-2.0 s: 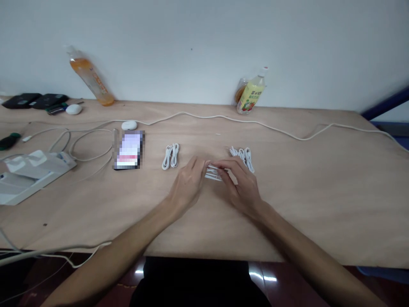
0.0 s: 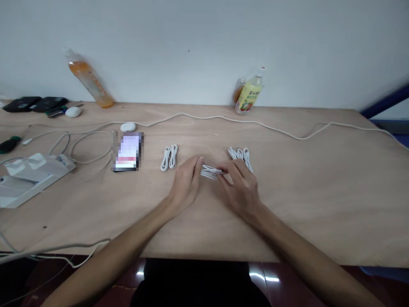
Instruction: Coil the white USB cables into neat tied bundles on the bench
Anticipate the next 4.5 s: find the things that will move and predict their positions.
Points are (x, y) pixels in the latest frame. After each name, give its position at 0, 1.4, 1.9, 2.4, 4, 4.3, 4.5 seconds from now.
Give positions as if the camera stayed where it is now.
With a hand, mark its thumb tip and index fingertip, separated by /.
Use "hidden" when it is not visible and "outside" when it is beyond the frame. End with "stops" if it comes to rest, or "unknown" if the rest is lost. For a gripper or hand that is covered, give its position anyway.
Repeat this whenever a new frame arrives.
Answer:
coiled white USB cable: (210, 171) (203, 169) (209, 168) (210, 169) (225, 160) (222, 166) (217, 177)
left hand: (202, 159)/(204, 173) (198, 149)/(202, 165) (201, 150)/(200, 166) (204, 152)/(202, 167) (249, 263)/(240, 226) unknown
right hand: (220, 170)/(212, 171) (215, 169)/(208, 168) (246, 258)/(226, 247) unknown

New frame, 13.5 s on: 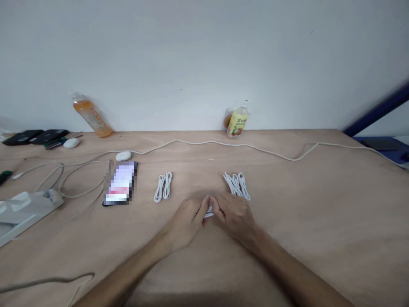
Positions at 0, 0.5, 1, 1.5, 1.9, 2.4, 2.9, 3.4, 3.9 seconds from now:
coiled white USB cable: (209, 211) (206, 217) (189, 176) (187, 177) (189, 177) (198, 181) (201, 187) (206, 190) (208, 190)
white twist tie: (213, 210) (213, 210) (213, 210) (213, 210) (205, 209) (206, 196) (207, 194) (209, 195) hidden
left hand: (211, 198)/(204, 224) (219, 205)/(213, 225) (190, 173)/(189, 191) (188, 173)/(188, 190) (192, 175)/(189, 190) (199, 179)/(194, 197) (203, 183)/(199, 202) (208, 187)/(202, 205) (206, 190)/(202, 209)
right hand: (213, 197)/(213, 215) (212, 201)/(217, 215) (212, 199)/(210, 203) (214, 206)/(211, 211) (210, 207)/(209, 210) (211, 199)/(210, 203) (213, 194)/(210, 197) (214, 195)/(209, 197) (212, 197)/(205, 197)

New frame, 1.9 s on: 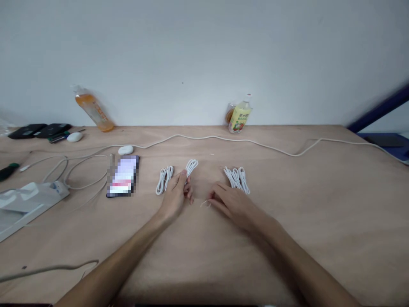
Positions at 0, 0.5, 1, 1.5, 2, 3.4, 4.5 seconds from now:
coiled white USB cable: (190, 170) (199, 174) (202, 179) (206, 183) (208, 183) (206, 184) (209, 192)
white twist tie: (206, 201) (206, 189) (208, 186) (210, 187) hidden (204, 192) hidden
left hand: (193, 167)/(190, 183) (200, 172)/(195, 189) (204, 176)/(200, 194) (208, 179)/(203, 197) (207, 183)/(203, 200) (208, 179)/(197, 200) (211, 186)/(196, 207)
right hand: (210, 199)/(210, 202) (211, 191)/(211, 195) (213, 187)/(211, 190) (215, 188)/(210, 190) (212, 190)/(205, 190) (207, 193)/(206, 196) (204, 194)/(208, 196)

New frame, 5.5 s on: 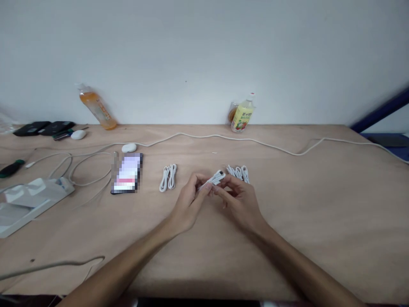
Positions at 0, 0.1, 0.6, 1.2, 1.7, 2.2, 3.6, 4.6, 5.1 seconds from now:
coiled white USB cable: (213, 181) (214, 182) (214, 189) (212, 190) (212, 191) (211, 186) (212, 191) (213, 197) (212, 198)
white twist tie: hidden hidden (216, 185) (215, 186) (216, 185) (217, 183) (216, 192) (215, 194) (216, 196)
left hand: (212, 182)/(211, 186) (213, 185)/(213, 185) (209, 191)/(217, 183) (206, 194)/(217, 189) (207, 195)/(217, 190) (210, 190)/(216, 186) (217, 189)/(219, 183) (218, 195)/(218, 188) (218, 197)/(217, 190)
right hand: (210, 187)/(213, 190) (212, 186)/(215, 188) (220, 186)/(215, 190) (221, 190)/(214, 189) (221, 188)/(216, 187) (220, 186)/(215, 190) (211, 184)/(212, 197) (210, 185)/(218, 199) (210, 191)/(211, 200)

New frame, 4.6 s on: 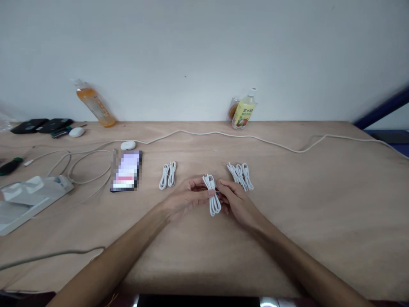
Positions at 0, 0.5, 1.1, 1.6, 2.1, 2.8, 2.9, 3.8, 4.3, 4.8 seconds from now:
coiled white USB cable: (213, 194) (213, 196) (212, 192) (213, 192) (211, 193) (218, 186) (217, 187) (218, 190) (209, 191) (212, 192)
left hand: (218, 193)/(218, 185) (219, 195)/(217, 187) (219, 190)/(218, 185) (219, 190)/(218, 185) (216, 189)/(217, 180) (220, 188)/(220, 187) (222, 187)/(219, 185) (219, 193)/(219, 183) (216, 179)/(208, 172) (213, 185)/(218, 184)
right hand: (210, 183)/(218, 196) (210, 189)/(211, 197) (211, 182)/(218, 198) (217, 187)/(221, 202) (218, 190)/(217, 200) (218, 178)/(225, 195) (218, 178)/(225, 195) (216, 177)/(223, 194) (212, 186)/(216, 200) (215, 180)/(222, 200)

